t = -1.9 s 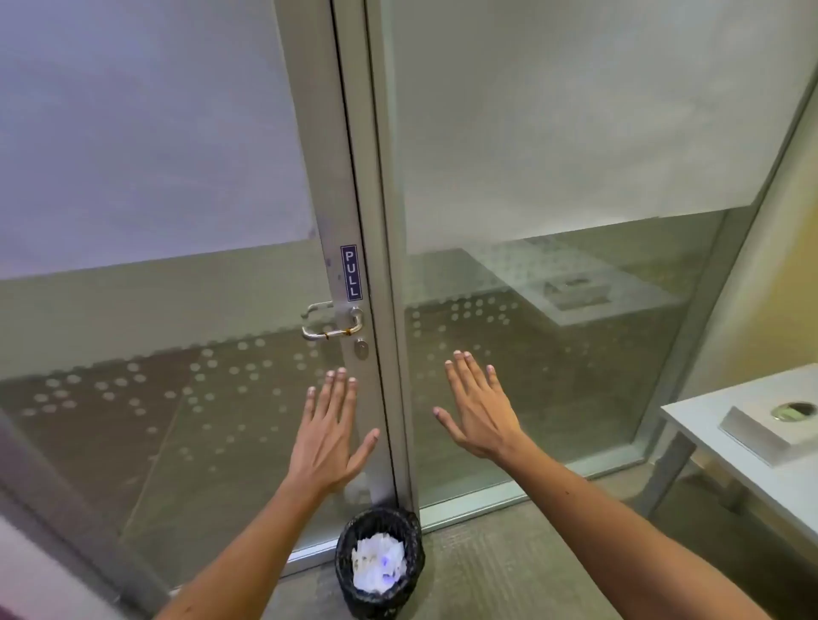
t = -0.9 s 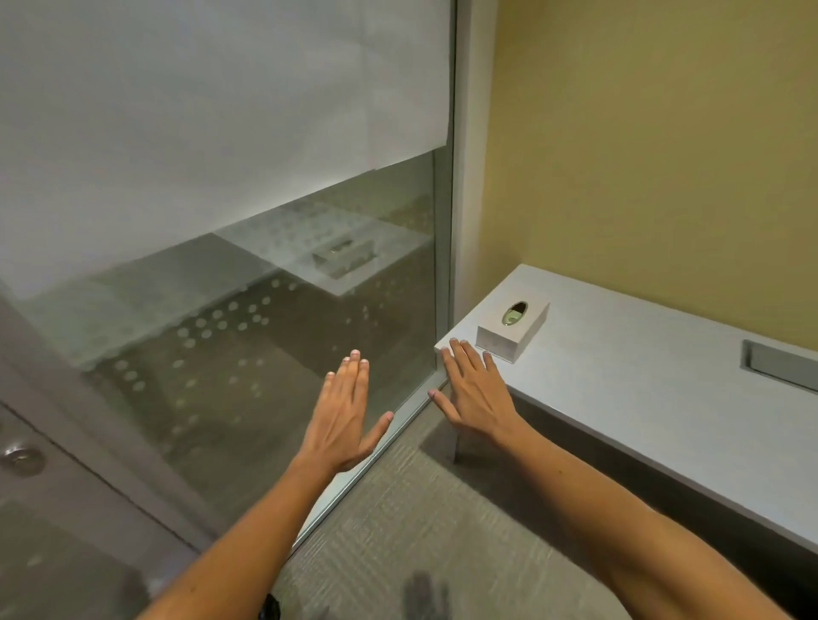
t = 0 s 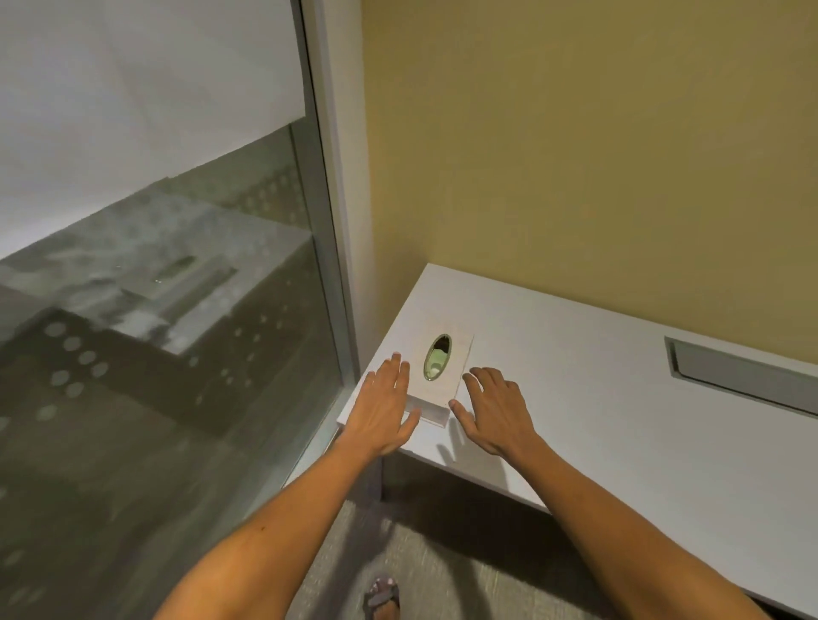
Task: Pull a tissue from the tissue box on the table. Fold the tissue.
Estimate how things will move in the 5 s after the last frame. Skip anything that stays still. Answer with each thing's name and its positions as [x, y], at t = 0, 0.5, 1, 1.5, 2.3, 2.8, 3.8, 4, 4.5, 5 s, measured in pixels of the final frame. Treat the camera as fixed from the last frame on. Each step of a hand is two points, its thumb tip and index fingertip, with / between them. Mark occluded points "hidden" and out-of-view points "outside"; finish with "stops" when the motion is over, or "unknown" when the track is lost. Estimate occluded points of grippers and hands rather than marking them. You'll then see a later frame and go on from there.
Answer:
white paper tissue: hidden hidden hidden hidden [446, 342] [419, 341] [196, 552] outside outside hidden
left hand: [422, 404]/[406, 359] [434, 378]/[421, 341] [443, 391]/[423, 364] [445, 382]/[425, 355] [445, 381]/[419, 344] [418, 334]/[414, 333] [144, 551]/[162, 560] outside unknown
right hand: [452, 402]/[466, 382] [445, 363]/[450, 366] [441, 356]/[441, 363] [431, 363]/[435, 364] [454, 334]/[450, 341] [425, 318]/[418, 325] [185, 533]/[188, 523] outside outside unknown

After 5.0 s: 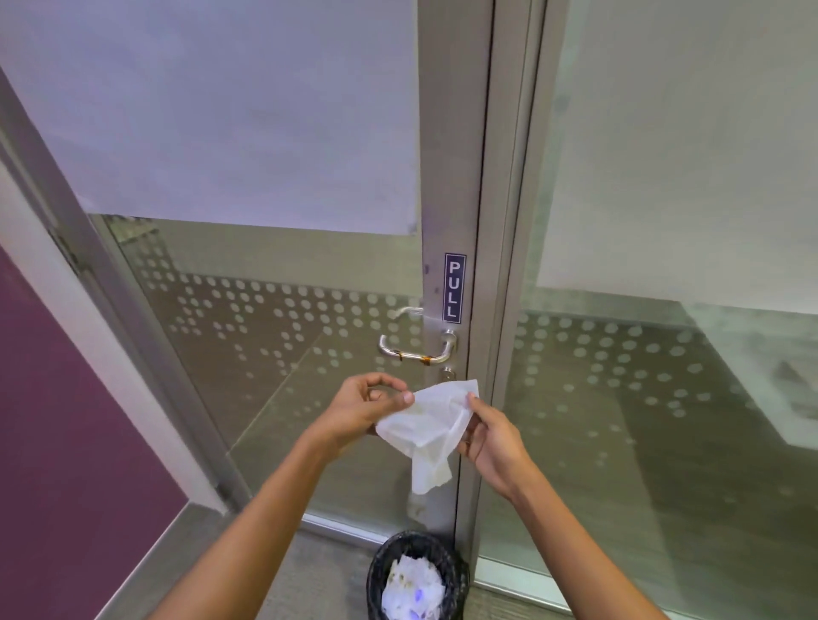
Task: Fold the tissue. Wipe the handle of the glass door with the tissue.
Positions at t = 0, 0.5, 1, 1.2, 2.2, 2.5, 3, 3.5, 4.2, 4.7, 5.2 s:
white paper tissue: [429, 428] [403, 396] [397, 366] [397, 372] [398, 357] [456, 330] [463, 263] [437, 284] [442, 305] [440, 248] [440, 272]
left hand: [418, 402]/[408, 395] [363, 406]/[374, 386] [366, 340]/[369, 330] [366, 337]/[370, 333] [384, 329]/[417, 291] [384, 271]/[393, 223] [394, 231]/[390, 174] [402, 229]/[390, 173] stops
right hand: [465, 398]/[444, 403] [444, 374]/[424, 382] [454, 357]/[431, 357] [457, 345]/[435, 349] [422, 328]/[403, 328] [477, 304]/[469, 302] [453, 258]/[453, 240] [414, 310]/[429, 259] [455, 318]/[432, 290] [448, 263]/[427, 229] [452, 283]/[424, 253]

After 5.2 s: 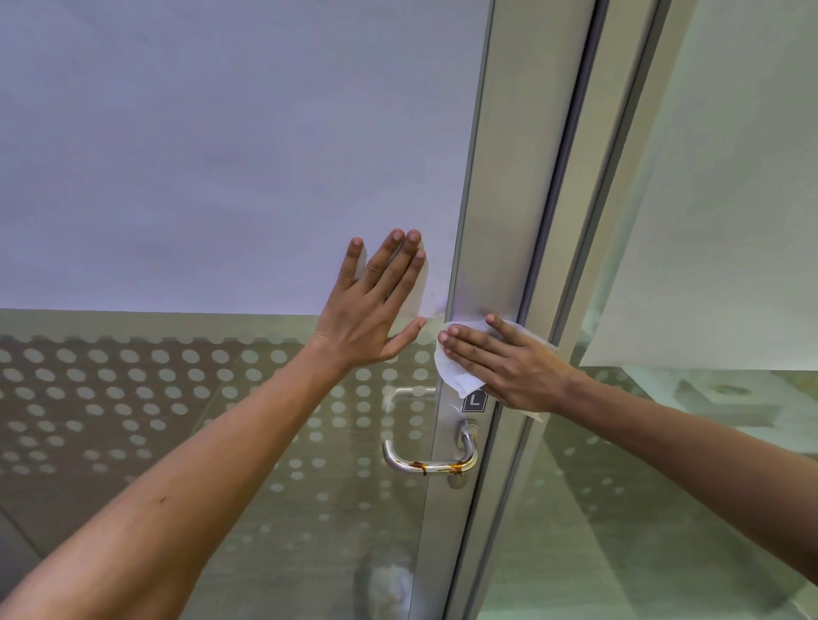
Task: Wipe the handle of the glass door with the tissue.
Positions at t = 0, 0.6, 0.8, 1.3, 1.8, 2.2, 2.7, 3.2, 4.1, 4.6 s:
white paper tissue: [465, 357] [464, 398] [465, 403] [472, 351] [473, 325] [461, 378] [473, 392] [494, 452] [479, 487] [463, 468]
right hand: [477, 367]/[447, 336] [480, 403]/[442, 380] [481, 405]/[441, 387] [484, 355]/[449, 331] [471, 343]/[459, 297] [472, 388]/[442, 358] [470, 419]/[442, 383] [524, 410]/[490, 410] [524, 470]/[486, 459] [486, 430]/[471, 427]

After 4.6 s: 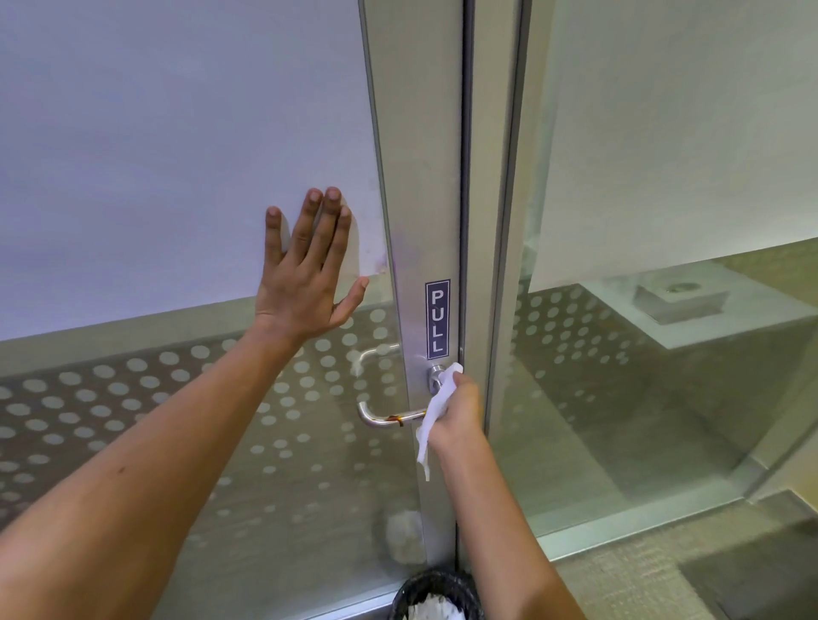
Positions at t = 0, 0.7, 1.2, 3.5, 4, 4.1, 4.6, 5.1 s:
white paper tissue: [437, 412] [426, 417] [432, 413] hidden hidden hidden [341, 432] [460, 424]
right hand: [452, 372]/[439, 372] [429, 409]/[414, 408] [450, 389]/[454, 379] unknown

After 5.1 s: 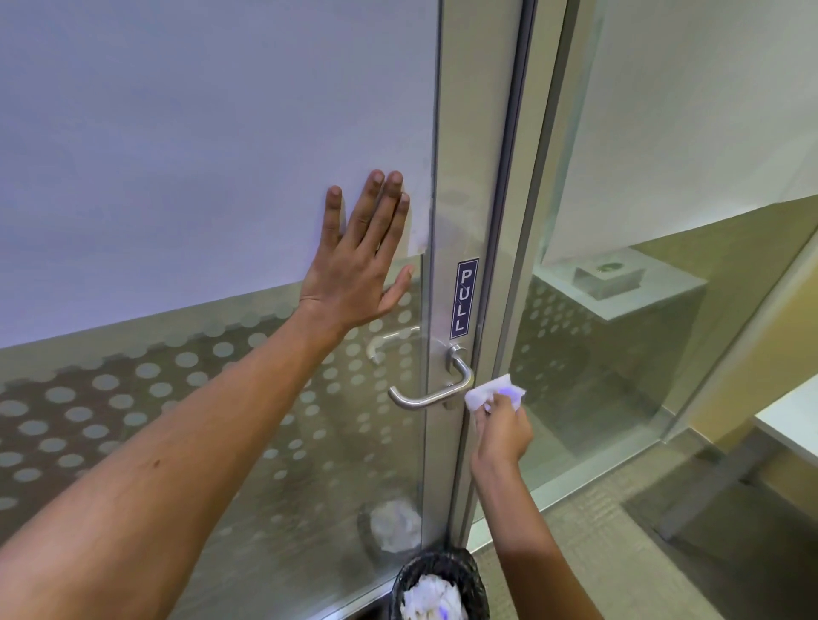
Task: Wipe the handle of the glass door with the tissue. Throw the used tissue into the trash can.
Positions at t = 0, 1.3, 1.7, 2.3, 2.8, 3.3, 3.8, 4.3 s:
white paper tissue: [493, 394] [452, 377] [428, 388] [388, 387] [400, 446] [449, 489] [477, 547] [458, 560]
left hand: [408, 258]/[397, 186] [411, 257]/[399, 186] [412, 258]/[399, 186] [409, 261]/[400, 190] [410, 302]/[397, 231] [417, 442]/[383, 392] [418, 519]/[374, 476] [409, 539]/[364, 506]
right hand: [494, 400]/[494, 396] [456, 376]/[469, 375] [422, 384]/[426, 398] [381, 371]/[380, 394] [397, 446]/[398, 438] [460, 488]/[452, 478] [482, 547]/[486, 536] [471, 546]/[465, 530]

